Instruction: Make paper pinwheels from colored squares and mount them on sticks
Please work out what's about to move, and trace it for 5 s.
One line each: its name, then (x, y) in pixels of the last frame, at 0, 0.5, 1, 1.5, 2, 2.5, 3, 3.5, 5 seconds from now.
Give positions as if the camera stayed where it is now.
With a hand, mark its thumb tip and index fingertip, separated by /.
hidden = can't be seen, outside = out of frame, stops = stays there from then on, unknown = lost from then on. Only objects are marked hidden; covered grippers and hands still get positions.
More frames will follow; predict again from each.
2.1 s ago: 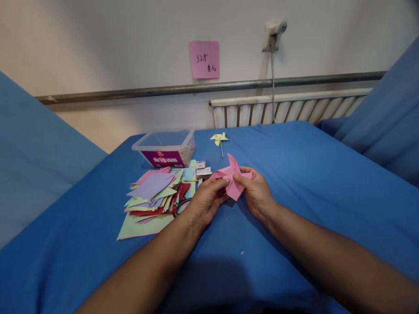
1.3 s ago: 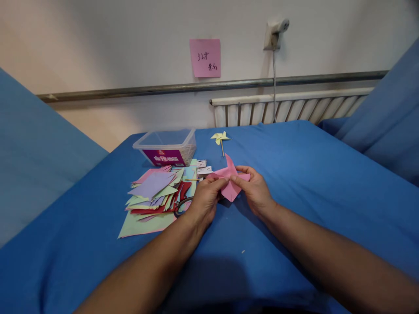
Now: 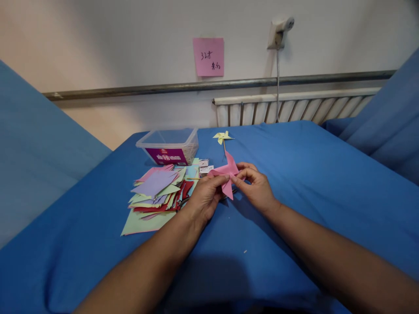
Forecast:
pink paper pinwheel: (228, 174) (229, 175) (228, 177) (231, 179) (231, 179) (224, 172) (199, 158) (198, 159) (211, 164)
left hand: (231, 177)/(228, 175) (233, 178)/(228, 178) (233, 178)/(229, 177) (234, 183)/(234, 182) (235, 182)/(232, 179) (223, 175)/(220, 171) (201, 161)/(194, 159) (200, 162)/(193, 162) (211, 167)/(206, 165)
right hand: (233, 178)/(235, 182) (232, 178)/(235, 183) (232, 180)/(235, 184) (233, 178)/(237, 169) (233, 178)/(238, 172) (233, 177)/(236, 169) (223, 210)/(217, 206) (208, 184)/(208, 184) (234, 193)/(226, 193)

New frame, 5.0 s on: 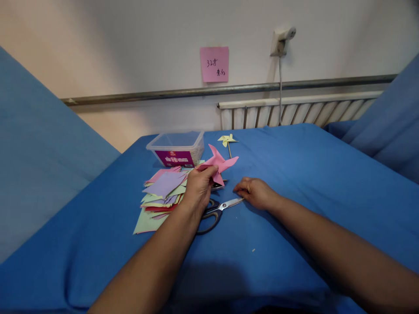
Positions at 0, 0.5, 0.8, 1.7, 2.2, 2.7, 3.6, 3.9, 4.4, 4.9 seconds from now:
pink paper pinwheel: (219, 165) (221, 165) (222, 165) (222, 165) (223, 165) (223, 165) (224, 167) (224, 167) (225, 167) (231, 173)
small metal pin: hidden hidden (240, 189) (243, 187) hidden hidden hidden hidden hidden (244, 174)
left hand: (220, 167)/(215, 166) (221, 168)/(217, 166) (222, 168)/(218, 166) (223, 169)/(219, 167) (224, 169)/(220, 169) (225, 169)/(220, 168) (226, 170)/(221, 170) (226, 170)/(221, 170) (226, 170)/(222, 170) (233, 174)/(228, 171)
right hand: (241, 193)/(233, 193) (244, 189)/(237, 187) (244, 186)/(242, 186) (248, 186)/(243, 186) (248, 187)/(244, 188) (247, 185)/(245, 186) (245, 184)/(244, 188) (244, 185)/(245, 187) (247, 185)/(246, 187) (246, 174)/(245, 176)

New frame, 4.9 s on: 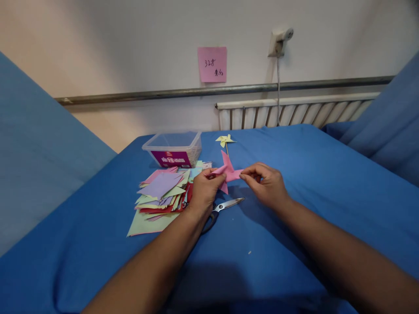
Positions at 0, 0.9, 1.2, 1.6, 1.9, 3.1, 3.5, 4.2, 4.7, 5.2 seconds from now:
pink paper pinwheel: (227, 174) (233, 177) (233, 178) (233, 177) (234, 176) stops
left hand: (229, 175)/(225, 172) (236, 181)/(229, 181) (237, 181)/(229, 181) (238, 181)/(232, 176) stops

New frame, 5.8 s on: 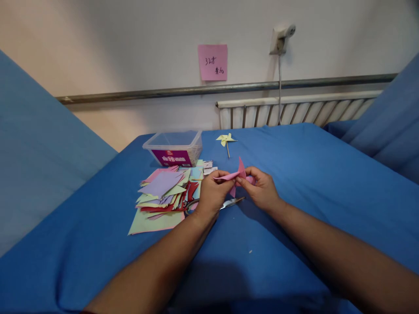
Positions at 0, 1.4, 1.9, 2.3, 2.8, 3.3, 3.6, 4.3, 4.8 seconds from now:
pink paper pinwheel: (237, 175) (237, 174) (236, 175) (237, 175) (240, 173) (245, 167) (242, 168) (234, 168) (224, 169)
small metal pin: hidden (236, 178) (235, 178) (235, 177) (238, 175) (242, 170) hidden hidden hidden
left hand: (240, 180)/(233, 178) (238, 178)/(233, 177) (238, 178)/(232, 174) (237, 178)/(231, 174) (239, 179)/(232, 173) (234, 178)/(233, 172) (240, 182)/(242, 173) (242, 182)/(242, 174) (229, 172)/(228, 179)
right hand: (238, 178)/(237, 177) (238, 177)/(239, 179) (238, 178)/(239, 180) (238, 178)/(240, 180) (240, 175)/(241, 177) (246, 170)/(246, 172) (245, 173)/(243, 175) (241, 176)/(239, 176) (231, 192)/(227, 174)

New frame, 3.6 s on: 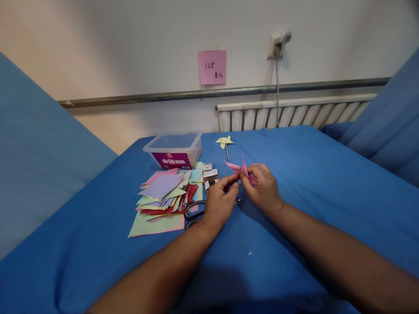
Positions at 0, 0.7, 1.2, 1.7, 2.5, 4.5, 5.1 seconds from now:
pink paper pinwheel: (242, 170) (234, 170) (224, 171) (227, 176) (235, 179) (240, 188) (229, 175)
thin wooden stick: (198, 182) (198, 182) (198, 182) (198, 182) (198, 182) (215, 148) (240, 194)
left hand: (240, 184)/(242, 175) (242, 184)/(242, 176) (228, 174)/(228, 181) (231, 178)/(231, 179) (238, 182)/(238, 182) (240, 191)/(240, 191) (233, 178)/(232, 180)
right hand: (244, 175)/(243, 177) (241, 178)/(238, 178) (231, 194)/(227, 176) (237, 183)/(232, 176) (236, 181)/(243, 180) (223, 133)/(230, 136) (235, 182)/(235, 181)

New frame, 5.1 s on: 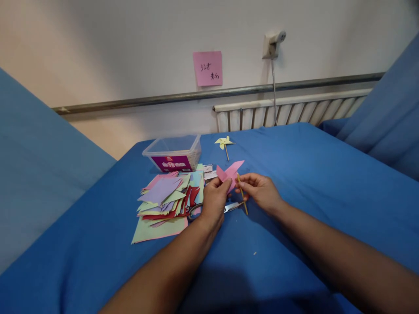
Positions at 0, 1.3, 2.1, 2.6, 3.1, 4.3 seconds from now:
pink paper pinwheel: (230, 176) (233, 177) (234, 177) (235, 177) (234, 176) (239, 179)
thin wooden stick: (243, 195) (241, 198) (240, 199) (242, 200) (243, 199) (244, 205)
left hand: (234, 179)/(233, 180) (236, 180)/(234, 184) (236, 181)/(234, 185) (237, 181)/(235, 185) (238, 181)/(237, 182) (243, 183)/(242, 183)

